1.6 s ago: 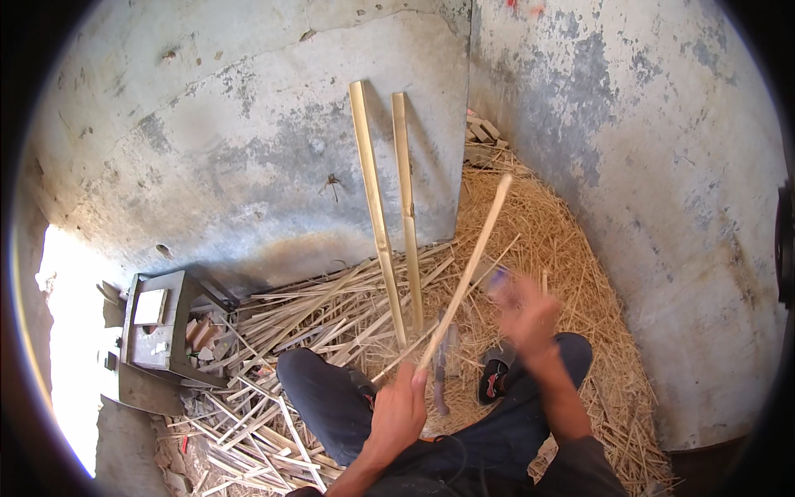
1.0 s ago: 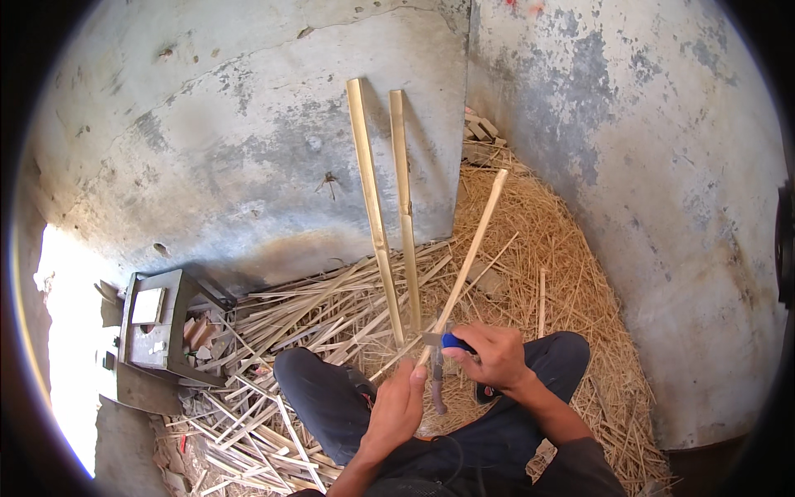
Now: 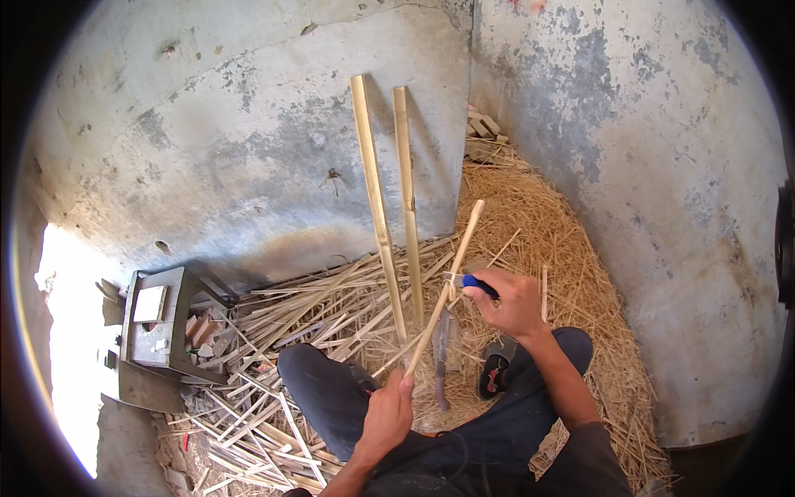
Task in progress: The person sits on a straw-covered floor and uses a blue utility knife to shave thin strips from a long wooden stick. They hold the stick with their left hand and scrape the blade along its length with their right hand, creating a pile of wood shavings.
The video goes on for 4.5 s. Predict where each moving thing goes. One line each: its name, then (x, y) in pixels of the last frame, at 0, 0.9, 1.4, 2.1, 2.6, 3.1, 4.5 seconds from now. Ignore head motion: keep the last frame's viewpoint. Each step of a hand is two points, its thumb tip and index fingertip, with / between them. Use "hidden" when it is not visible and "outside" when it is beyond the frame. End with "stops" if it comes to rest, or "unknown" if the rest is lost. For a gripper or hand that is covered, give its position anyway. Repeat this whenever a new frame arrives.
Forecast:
blue utility knife: (472, 282) (493, 248) (494, 248) (526, 253) (511, 246) (508, 252) (537, 212)
left hand: (408, 376)/(406, 387) (403, 389)/(405, 399) (398, 393)/(403, 397) (401, 379)/(393, 375) (412, 385)/(396, 376) (421, 378)/(410, 359) (398, 375)/(416, 366)
right hand: (465, 291)/(472, 277) (484, 251)/(492, 241) (488, 254)/(496, 242) (506, 260)/(507, 254) (495, 254)/(492, 235) (503, 257)/(502, 254) (525, 219)/(533, 218)

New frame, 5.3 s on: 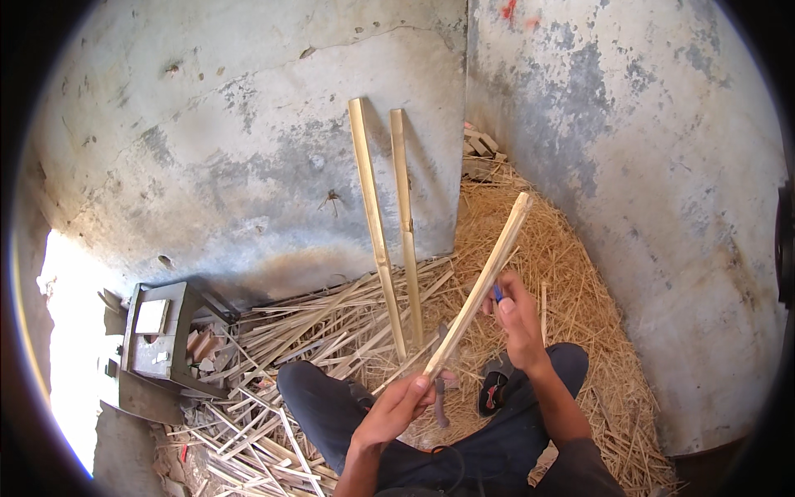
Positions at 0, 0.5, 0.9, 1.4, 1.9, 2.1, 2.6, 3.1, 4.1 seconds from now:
long pale bamboo strip: (467, 311) (459, 299) (452, 302) (452, 311) (436, 344) (432, 346) (432, 349) (420, 341) (424, 360)
blue utility knife: (498, 294) (451, 357) (454, 347) (469, 320) (493, 271) (489, 274) (492, 272) (506, 294) (477, 279)
left hand: (424, 375)/(449, 377) (427, 370)/(437, 364) (424, 369)/(434, 362) (419, 378)/(436, 377) (406, 400)/(421, 403) (403, 404)/(417, 406) (399, 406)/(417, 411) (400, 397)/(404, 389) (409, 405)/(401, 391)
right hand: (491, 302)/(484, 296) (445, 369)/(454, 347) (446, 358)/(457, 340) (465, 327)/(475, 311) (486, 278)/(497, 265) (482, 280)/(493, 268) (483, 279)/(495, 267) (484, 302)/(489, 295) (478, 285)/(474, 276)

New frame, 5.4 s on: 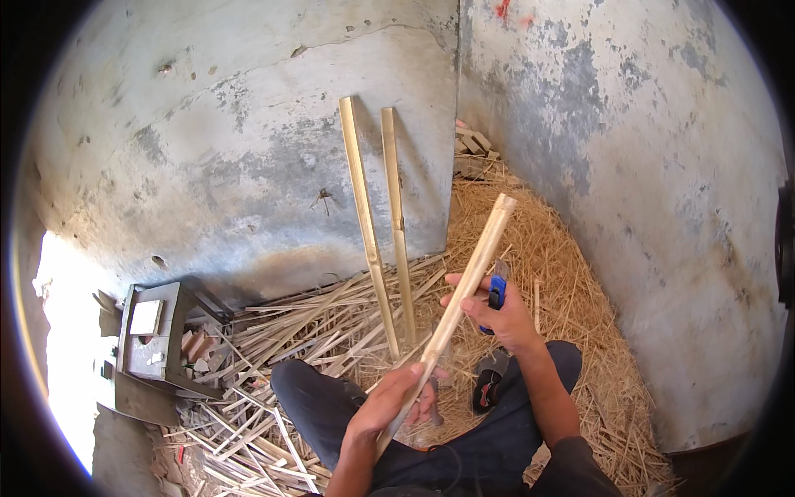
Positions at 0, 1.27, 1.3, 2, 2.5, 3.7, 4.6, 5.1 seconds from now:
long pale bamboo strip: (450, 321) (446, 294) (446, 292) (437, 298) (431, 315) (436, 347) (422, 353) (419, 359)
blue utility knife: (497, 291) (459, 333) (456, 338) (440, 348) (448, 331) (495, 262) (507, 282) (490, 281)
left hand: (414, 362)/(442, 376) (410, 366)/(422, 356) (411, 367)/(421, 355) (422, 366)/(410, 344) (414, 372)/(407, 352) (418, 395)/(429, 386) (412, 394)/(398, 375) (412, 400)/(399, 381)
right hand: (466, 298)/(455, 277) (449, 345)/(455, 323) (447, 349)/(453, 327) (435, 360)/(443, 339) (443, 340)/(454, 323) (497, 258)/(506, 250) (479, 279)/(488, 266) (474, 284)/(480, 277)

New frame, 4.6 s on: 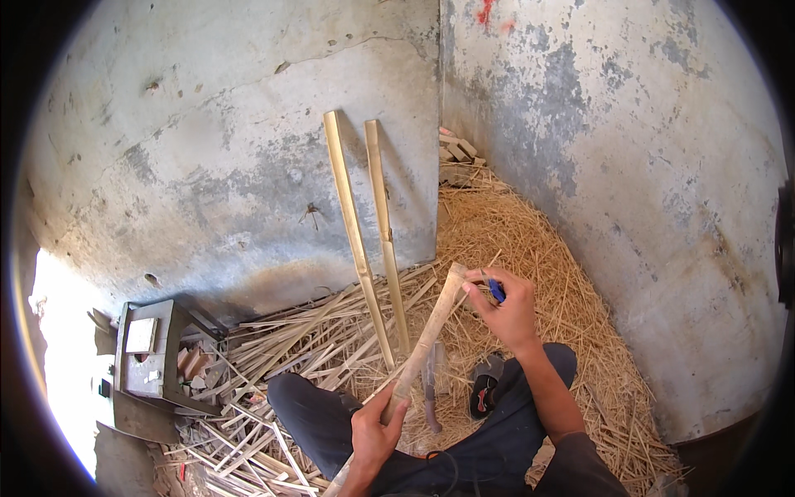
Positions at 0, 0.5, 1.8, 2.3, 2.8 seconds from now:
long pale bamboo strip: (415, 362) (412, 368) (408, 366) (411, 369) (401, 353)
blue utility knife: (494, 288) (478, 288) (474, 286) (491, 269) (496, 266)
left hand: (407, 403)/(393, 385) (408, 408)/(393, 390) (405, 406)/(392, 390) (403, 410)/(400, 397) (386, 397)/(402, 392)

